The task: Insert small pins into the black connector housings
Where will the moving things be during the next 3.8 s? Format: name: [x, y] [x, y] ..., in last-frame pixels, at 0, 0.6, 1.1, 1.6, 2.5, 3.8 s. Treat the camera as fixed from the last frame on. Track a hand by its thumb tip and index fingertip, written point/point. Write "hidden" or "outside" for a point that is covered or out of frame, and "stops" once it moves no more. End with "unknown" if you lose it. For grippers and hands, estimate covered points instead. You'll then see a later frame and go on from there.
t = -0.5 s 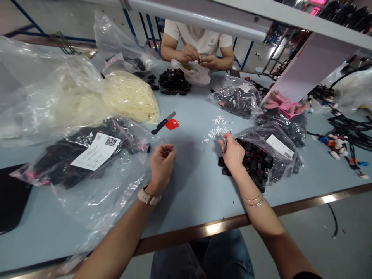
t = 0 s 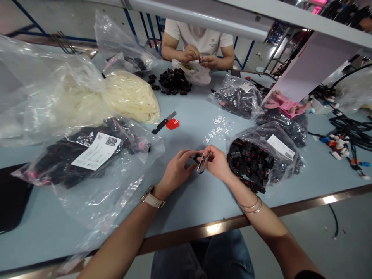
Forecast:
small metal snips: [202, 163] [194, 173] [191, 172] stops
black connector housing: [196, 159] [180, 153] [185, 155] stops
left hand: [194, 164]/[198, 155] [184, 153]/[185, 152] [188, 156]/[189, 154] [189, 156]/[190, 155] [189, 157]/[189, 154] [190, 158]/[191, 157]
right hand: [198, 158]/[205, 156] [199, 170]/[193, 163] [218, 144]/[216, 134] [226, 140]/[222, 137] [222, 139]/[221, 141] [190, 153]/[188, 156]

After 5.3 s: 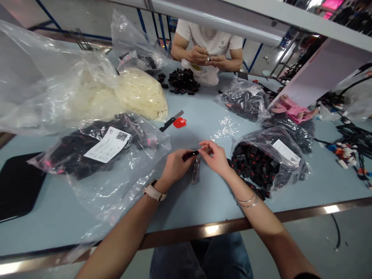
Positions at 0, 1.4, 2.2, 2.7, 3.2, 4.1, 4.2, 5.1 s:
small metal snips: [196, 171] [196, 171] [196, 171] [196, 171] [196, 171] [196, 171] [196, 171] [200, 151]
left hand: [194, 156]/[194, 155] [195, 157]/[194, 155] [194, 157]/[195, 154] [192, 157]/[194, 154] [191, 158]/[195, 155] [193, 157]/[198, 154] [192, 157]/[195, 153] [188, 154]/[188, 152]
right hand: [199, 150]/[198, 145] [202, 152]/[201, 137] [202, 153]/[197, 140] [200, 156]/[195, 142] [200, 158]/[193, 143] [196, 159]/[197, 144] [195, 157]/[197, 144] [197, 153]/[197, 151]

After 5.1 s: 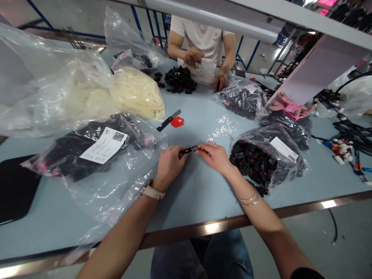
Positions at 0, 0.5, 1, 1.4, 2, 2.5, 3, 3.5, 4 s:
small metal snips: [198, 150] [205, 145] [201, 149] [201, 148] [200, 149] [203, 150] [202, 150] [198, 151] [203, 152]
right hand: [195, 152]/[195, 151] [204, 146]/[206, 146] [198, 150]/[203, 147] [198, 150]/[202, 147] [196, 151]/[200, 148] [197, 150]/[201, 148] [197, 150]/[201, 149] [192, 152]/[195, 149] [198, 151]/[202, 149]

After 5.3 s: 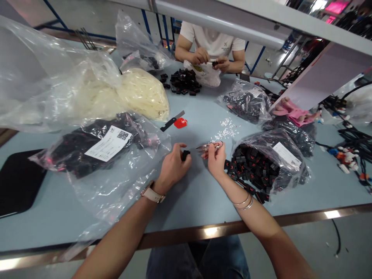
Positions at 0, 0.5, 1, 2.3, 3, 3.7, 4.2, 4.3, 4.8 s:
small metal snips: [210, 146] [196, 161] [190, 175] [192, 179] stops
black connector housing: [185, 155] [148, 141] [156, 146] hidden hidden hidden hidden hidden hidden
black connector housing: [227, 164] [227, 164] [227, 164] [191, 156] [193, 160] stops
left hand: [187, 156]/[186, 147] [155, 144]/[157, 142] [182, 149]/[179, 153] [192, 157]/[193, 156] [194, 162]/[197, 160] stops
right hand: [210, 144]/[213, 148] [194, 157]/[198, 158] [189, 163]/[194, 163] [214, 149]/[206, 142] [215, 149]/[212, 144] [217, 148]/[215, 150] [213, 151]/[211, 152] [214, 152]/[212, 153] [199, 157]/[197, 158]

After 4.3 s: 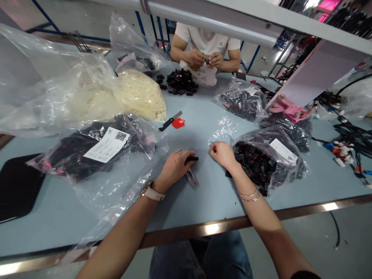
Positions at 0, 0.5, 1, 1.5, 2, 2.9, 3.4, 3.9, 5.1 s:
right hand: [213, 150]/[211, 151] [198, 156]/[196, 157] [195, 157]/[191, 157] [194, 158]/[190, 159] [195, 158]/[190, 159] [194, 157]/[190, 158] [194, 156]/[189, 155] [194, 158]/[189, 157] [195, 154]/[192, 154]

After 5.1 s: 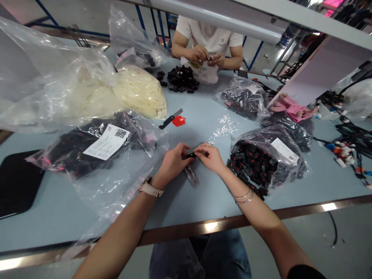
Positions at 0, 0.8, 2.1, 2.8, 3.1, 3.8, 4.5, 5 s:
small metal snips: [192, 176] [192, 176] [190, 168] [207, 144] [204, 147] [199, 149] [196, 150] [200, 149]
right hand: [196, 153]/[192, 153] [197, 157]/[190, 150] [186, 173]/[194, 167] [204, 143]/[207, 145] [197, 150]/[202, 150] [195, 152]/[197, 151] [192, 152]/[193, 152] [197, 151]/[199, 150]

